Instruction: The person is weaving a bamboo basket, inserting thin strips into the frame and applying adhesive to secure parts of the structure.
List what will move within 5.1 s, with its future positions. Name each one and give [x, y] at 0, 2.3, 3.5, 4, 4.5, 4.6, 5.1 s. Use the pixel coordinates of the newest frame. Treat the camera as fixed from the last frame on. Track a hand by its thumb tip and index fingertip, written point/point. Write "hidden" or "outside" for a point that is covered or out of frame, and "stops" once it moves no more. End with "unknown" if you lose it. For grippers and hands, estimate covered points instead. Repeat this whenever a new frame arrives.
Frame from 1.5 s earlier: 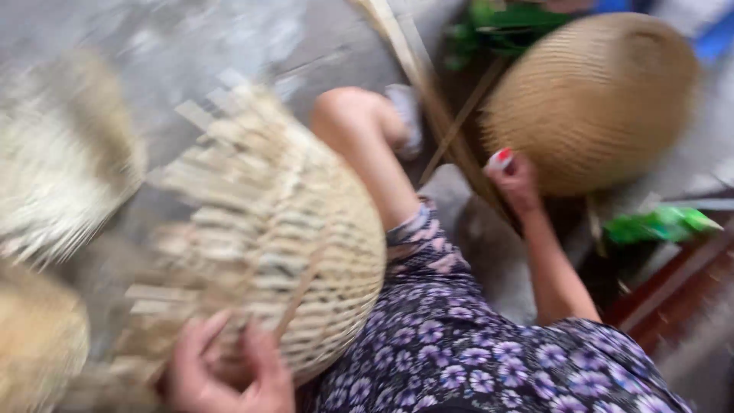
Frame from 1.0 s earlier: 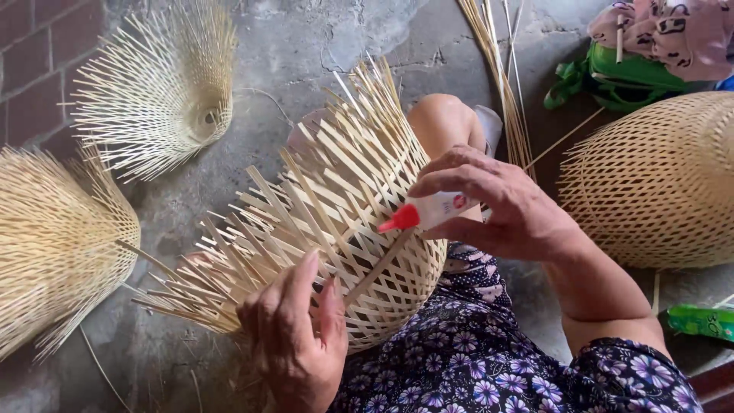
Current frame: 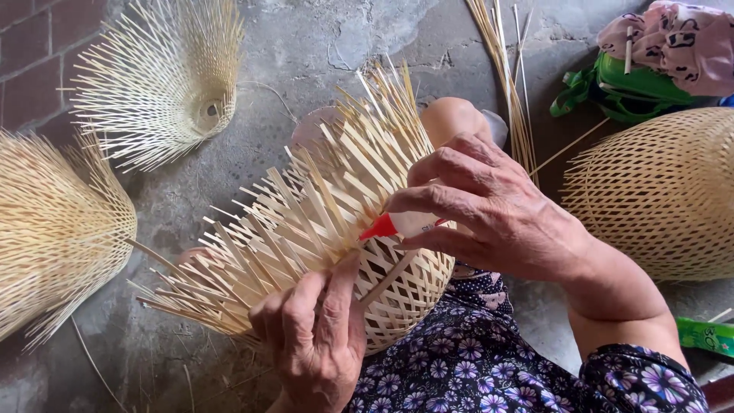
woven bamboo basket with banded rim: [315, 235] hidden [344, 240] [331, 254] [325, 249] stops
small glue bottle with red nozzle: [404, 224] [545, 243] hidden hidden hidden hidden hidden
thin bamboo hoop: [388, 276] hidden [401, 258] [387, 274] [386, 270] [387, 262] [381, 265]
right hand: [408, 254]/[389, 202] [552, 239]/[555, 230] [361, 217]/[345, 189] [335, 230]/[298, 173] [321, 230]/[318, 208] [322, 222]/[325, 206] [319, 232]/[302, 193]

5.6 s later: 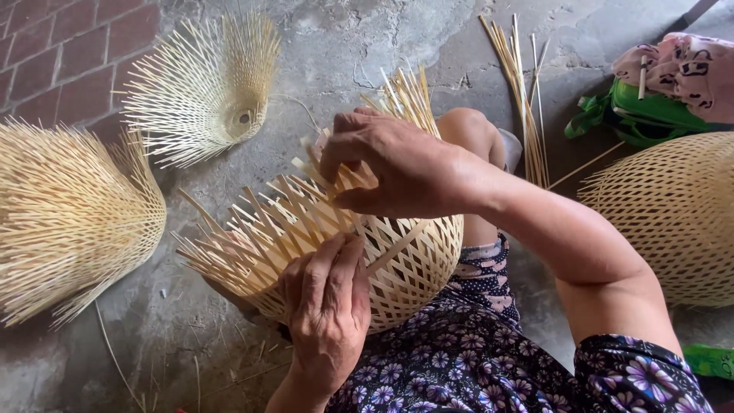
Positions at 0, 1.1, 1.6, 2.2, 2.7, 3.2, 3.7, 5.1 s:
woven bamboo basket with banded rim: [338, 224] [343, 230] [410, 180] [366, 208] [328, 235] [328, 234] [330, 238] [334, 237]
thin bamboo hoop: [396, 248] [394, 255] [391, 252] [388, 248] [382, 257] [390, 251] [392, 255] [357, 278]
wooden basket mold with peg: hidden hidden hidden hidden [277, 260] [289, 248] [280, 253] [313, 228]
right hand: [338, 204]/[331, 179] [317, 232]/[315, 207] [313, 197]/[296, 162] [309, 227]/[294, 199] [317, 241]/[301, 215] [311, 246]/[311, 222] [305, 253]/[302, 229] [376, 244]/[364, 227]

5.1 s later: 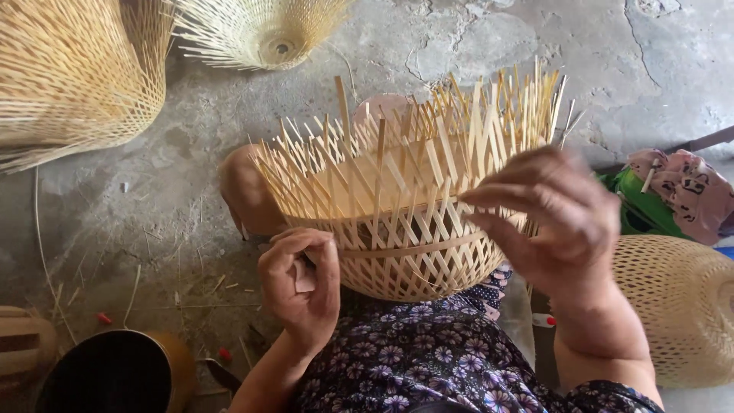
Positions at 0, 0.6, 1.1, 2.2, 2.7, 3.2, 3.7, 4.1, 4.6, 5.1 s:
woven bamboo basket with banded rim: [401, 201] [390, 206] [389, 205] [446, 187] [419, 193] [430, 133] [419, 152] [408, 163] [410, 168] [427, 132]
thin bamboo hoop: [407, 249] [369, 255] [380, 256] [465, 240] [440, 249] [428, 191] [421, 157] [407, 164] [409, 170] [438, 132]
short bamboo pin: hidden hidden hidden hidden hidden [417, 230] [413, 215] [387, 191] [394, 156] [413, 122]
wooden basket mold with peg: [384, 184] [361, 192] [359, 194] [441, 186] [393, 189] [480, 220] [444, 210] [423, 185] [419, 148] [437, 105]
left hand: [332, 246]/[312, 239] [345, 253]/[326, 234] [348, 258]/[320, 230] [308, 248]/[289, 221] [264, 205]/[230, 182] [292, 97]/[332, 96] [317, 142]/[349, 144] [313, 154]/[338, 157] [329, 162]/[346, 162] [327, 118]/[330, 106]
right hand: [460, 224]/[466, 202] [405, 299]/[399, 215] [418, 290]/[417, 213] [565, 162]/[563, 146] [584, 177]/[548, 142] [584, 83]/[546, 95] [506, 121]/[479, 137] [475, 116]/[458, 136] [478, 134]/[468, 154] [552, 104]/[540, 109]

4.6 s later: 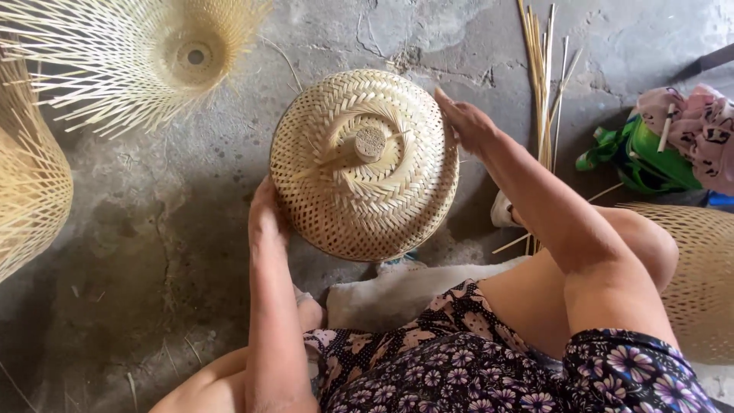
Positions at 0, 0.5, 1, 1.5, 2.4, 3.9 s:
woven bamboo basket with banded rim: [365, 164] [367, 149] [367, 149] [367, 149] [367, 149] [348, 128]
thin bamboo hoop: [365, 164] [388, 109] [498, 81] [486, 100] stops
short bamboo pin: [342, 156] [345, 144] [345, 144] [331, 139] [197, 163] [215, 218]
wooden basket mold with peg: [367, 145] [367, 127] [367, 127] [367, 127] hidden hidden
left hand: [271, 175]/[291, 165] [232, 167]/[234, 139] [240, 168]/[236, 158] [295, 155]/[285, 156] [183, 203]/[195, 210] [225, 154]/[265, 144]
right hand: [438, 90]/[431, 111] [521, 39]/[507, 45] [525, 147]/[524, 148] [392, 122]/[395, 76] [349, 138]/[340, 105] [420, 126]/[418, 116]

